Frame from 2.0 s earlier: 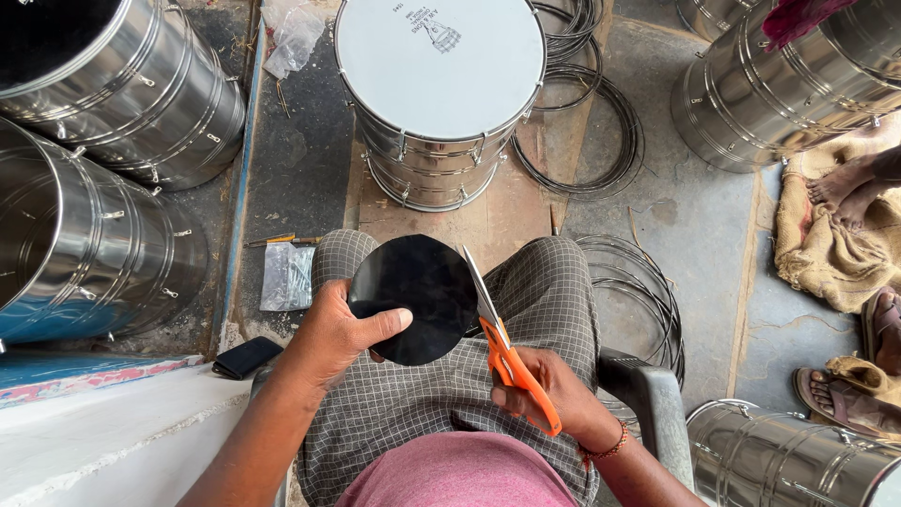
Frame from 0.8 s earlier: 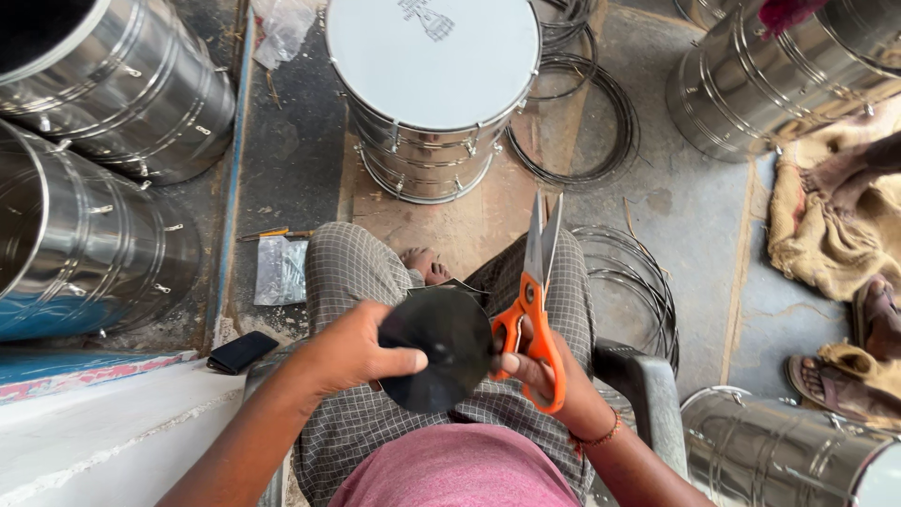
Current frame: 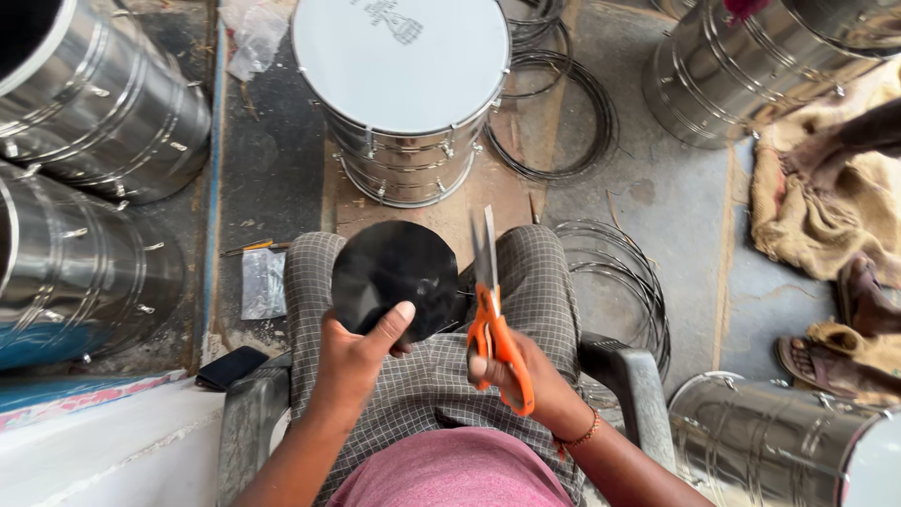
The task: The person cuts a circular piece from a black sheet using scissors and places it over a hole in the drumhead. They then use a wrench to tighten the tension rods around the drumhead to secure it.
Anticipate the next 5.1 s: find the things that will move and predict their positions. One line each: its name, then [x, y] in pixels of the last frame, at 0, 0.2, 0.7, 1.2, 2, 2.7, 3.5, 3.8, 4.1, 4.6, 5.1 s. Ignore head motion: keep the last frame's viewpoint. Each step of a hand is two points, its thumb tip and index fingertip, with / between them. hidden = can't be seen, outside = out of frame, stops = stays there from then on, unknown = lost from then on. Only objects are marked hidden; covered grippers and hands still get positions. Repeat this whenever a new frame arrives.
black circular patch: [394, 282] [385, 279] [387, 282] [386, 277] [432, 327] [465, 293] [455, 312] [453, 314] [454, 315] [450, 315] [449, 321]
orange-handled scissors: [489, 306] [473, 319] [471, 321] [484, 301] [493, 399] stops
white circular backing paper: hidden hidden hidden hidden hidden [468, 289] [456, 312] [455, 313] [455, 315] hidden hidden
left hand: [407, 310]/[403, 302] [396, 305]/[393, 299] [396, 309]/[395, 297] [397, 301]/[396, 296] [422, 348]/[423, 334] [449, 330]/[449, 332] [450, 342]/[451, 340] [448, 346]/[449, 346] [449, 346]/[449, 342] [452, 346]/[449, 346] [452, 350]/[449, 350]
right hand: [471, 365]/[467, 348] [462, 381]/[459, 358] [461, 382]/[460, 359] [467, 363]/[482, 346] [513, 334]/[507, 310] [463, 341]/[465, 326] [465, 349]/[468, 335] [464, 352]/[468, 340] [465, 354]/[467, 342] stops

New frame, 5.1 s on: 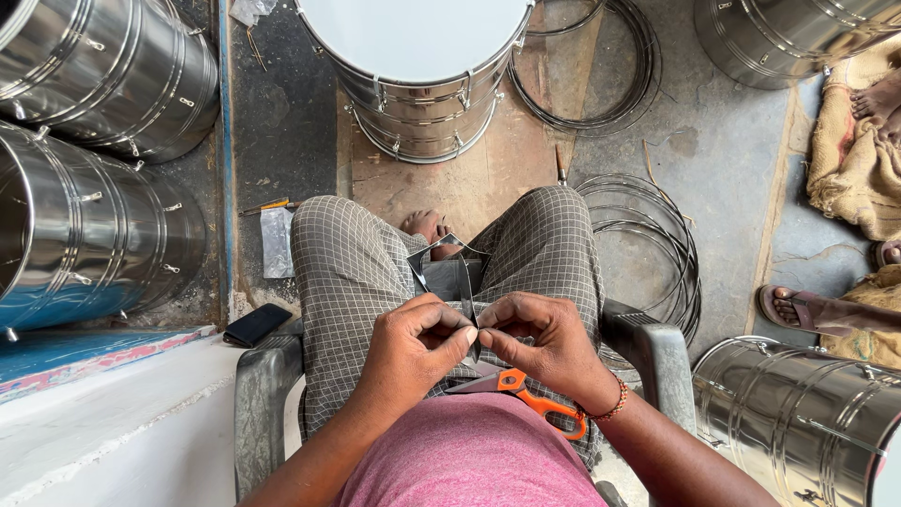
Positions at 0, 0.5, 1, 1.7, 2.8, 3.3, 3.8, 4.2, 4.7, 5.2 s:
black circular patch: [469, 303] [469, 308] [468, 312] [472, 318] [474, 322] [472, 313] [443, 303] [453, 280] [425, 252] [450, 248]
white circular backing paper: hidden hidden hidden [474, 306] [473, 308] [475, 294] [480, 304] [537, 244] [511, 224] [485, 205]
left hand: [472, 334]/[469, 333] [469, 335]/[466, 334] [466, 339]/[461, 339] [466, 345]/[460, 346] [464, 345]/[460, 345] [468, 336]/[455, 339] [444, 319]/[429, 310] [400, 313]/[403, 308] [385, 268]/[397, 247] [376, 272]/[387, 248]
right hand: [484, 340]/[486, 331] [486, 343]/[481, 334] [482, 346]/[478, 338] [482, 349]/[477, 341] [484, 345]/[477, 341] [476, 339]/[480, 334] [508, 303]/[512, 301] [596, 229]/[591, 232] [453, 347]/[482, 224] [497, 262]/[515, 231]

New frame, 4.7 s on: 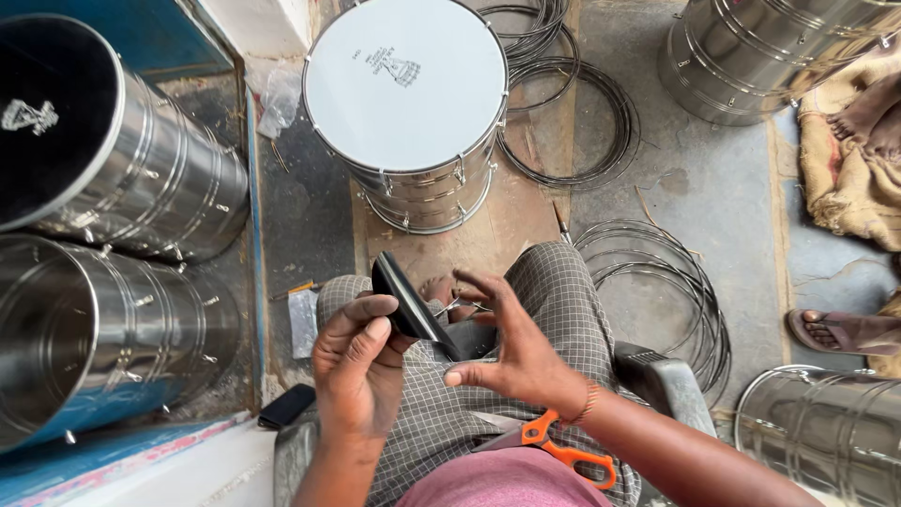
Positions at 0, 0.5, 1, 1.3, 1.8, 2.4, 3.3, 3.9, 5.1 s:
black circular patch: [411, 304] [433, 298] [463, 303] [435, 259] [404, 141] [394, 89] [402, 95] stops
white circular backing paper: [511, 263] [484, 249] stops
left hand: [376, 322]/[385, 303] [369, 327]/[377, 305] [406, 330]/[408, 303] [394, 282]/[389, 267] [368, 148]/[356, 137] [365, 98]/[363, 100] [371, 103]/[371, 105] stops
right hand: [447, 388]/[463, 272] [479, 306]/[491, 277] [519, 286]/[523, 275] [488, 251]/[498, 243] [445, 139]/[449, 135] [420, 76]/[424, 79] [427, 82]/[430, 85] [428, 85]/[433, 85] [426, 81]/[437, 80]

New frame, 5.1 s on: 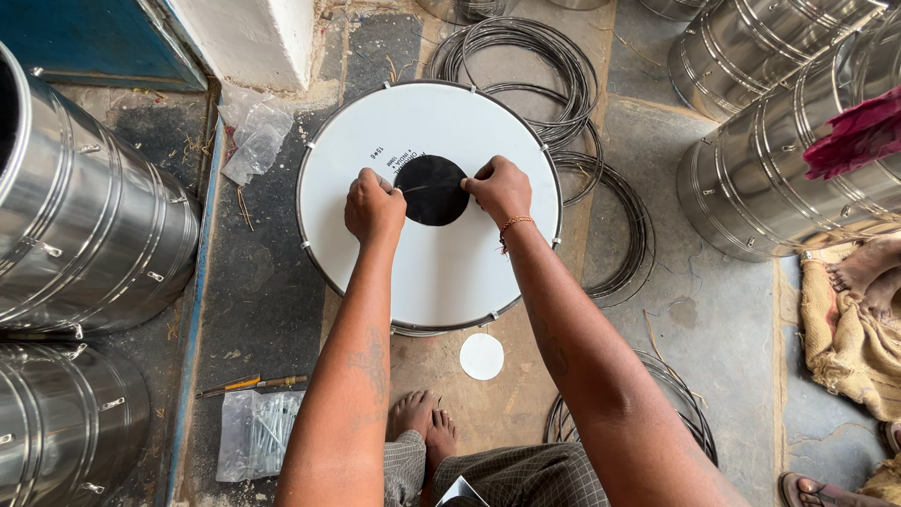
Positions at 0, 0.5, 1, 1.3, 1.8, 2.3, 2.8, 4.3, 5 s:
left hand: [394, 195]/[383, 191] [413, 183]/[365, 177] [429, 188]/[374, 168] [423, 187]/[370, 168] [400, 181]/[365, 176] [402, 187]/[367, 174] [425, 191]/[367, 171] [450, 225]/[430, 184] [472, 212]/[446, 164]
right hand: [466, 184]/[479, 184] [449, 178]/[481, 185] [442, 184]/[482, 184] [445, 187]/[482, 183] [435, 180]/[479, 181] [441, 182]/[478, 177] [435, 189]/[479, 180] [470, 177]/[480, 182] [496, 169]/[492, 184]

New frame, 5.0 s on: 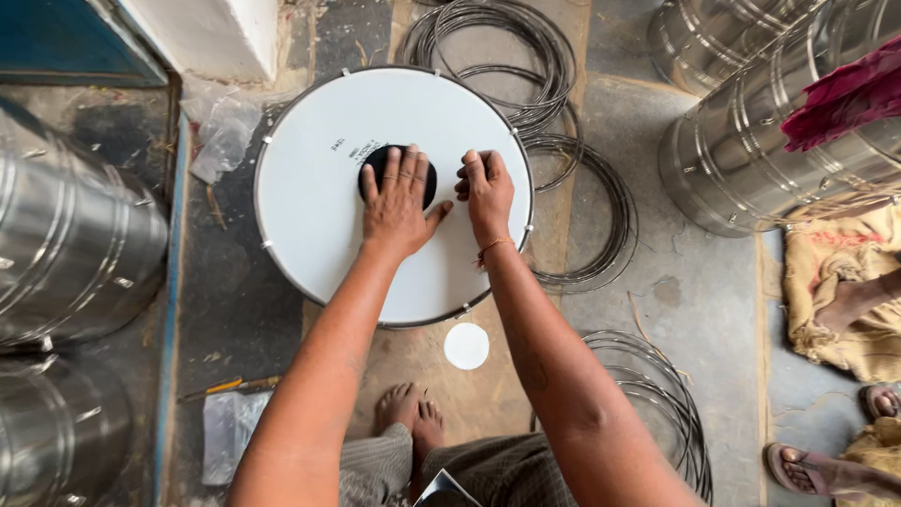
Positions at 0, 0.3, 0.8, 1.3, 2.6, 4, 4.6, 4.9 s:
left hand: [448, 203]/[420, 154] [434, 257]/[410, 206] [444, 239]/[400, 190] [455, 205]/[409, 159] [447, 218]/[411, 168] [453, 248]/[423, 203] [422, 226]/[383, 188] [432, 255]/[384, 215]

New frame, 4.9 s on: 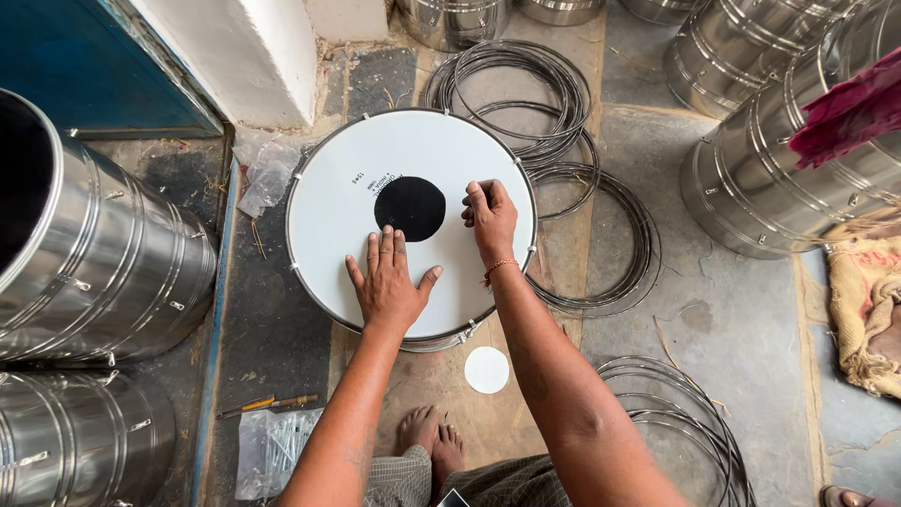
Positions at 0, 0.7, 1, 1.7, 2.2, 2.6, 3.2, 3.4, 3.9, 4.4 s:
left hand: [440, 269]/[396, 233] [432, 265]/[392, 229] [428, 245]/[384, 209] [467, 226]/[433, 183] [443, 280]/[420, 241] [434, 228]/[393, 193] [473, 261]/[451, 220] [438, 250]/[410, 211] [457, 262]/[427, 219] [466, 213]/[423, 176]
right hand: [471, 183]/[470, 196] [469, 185]/[469, 197] [466, 187]/[466, 198] [473, 183]/[473, 195] [475, 184]/[474, 196] [476, 183]/[475, 196] [464, 185]/[469, 174] [474, 190]/[480, 181] [475, 186]/[476, 193] [479, 186]/[478, 195]

